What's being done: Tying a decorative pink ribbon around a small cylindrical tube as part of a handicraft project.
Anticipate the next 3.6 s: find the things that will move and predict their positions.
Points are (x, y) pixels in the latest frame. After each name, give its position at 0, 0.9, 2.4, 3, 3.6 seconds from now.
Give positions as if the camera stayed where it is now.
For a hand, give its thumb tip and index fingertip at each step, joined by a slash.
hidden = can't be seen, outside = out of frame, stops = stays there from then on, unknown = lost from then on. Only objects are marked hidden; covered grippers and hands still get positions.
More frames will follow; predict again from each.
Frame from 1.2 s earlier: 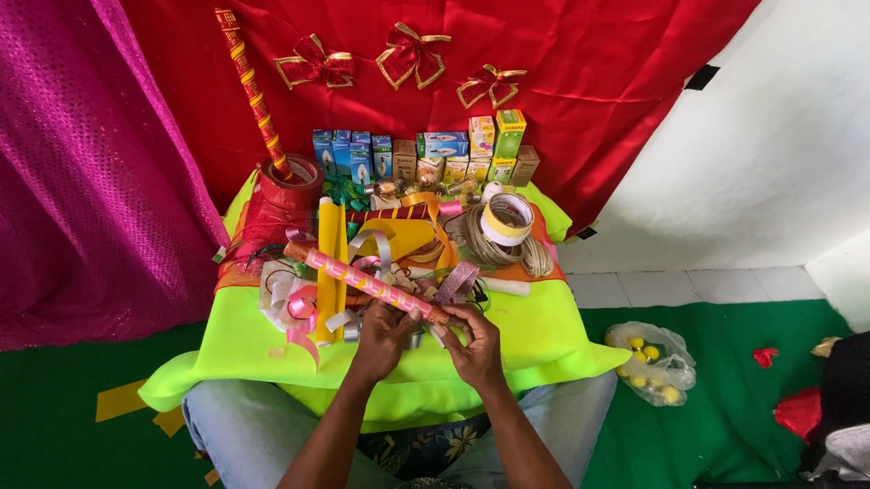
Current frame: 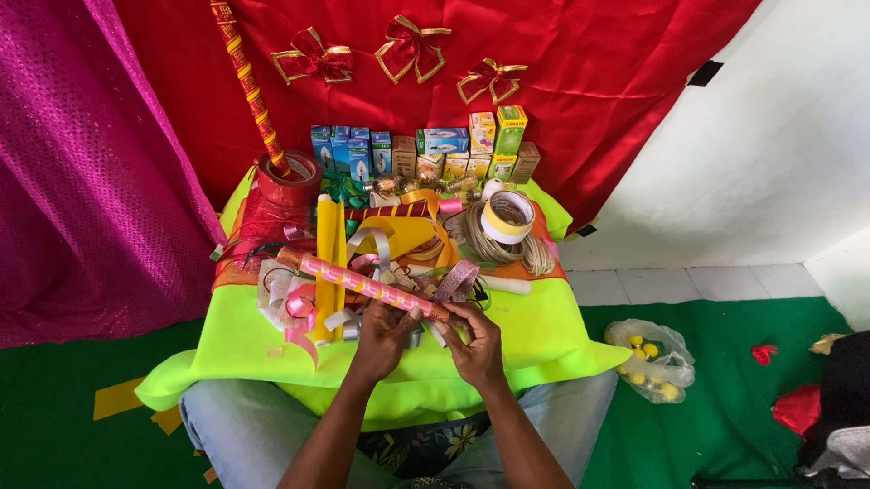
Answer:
right hand: (439, 324)/(443, 306) (440, 324)/(444, 309) (443, 321)/(444, 313) (443, 321)/(448, 324) (442, 320)/(448, 322)

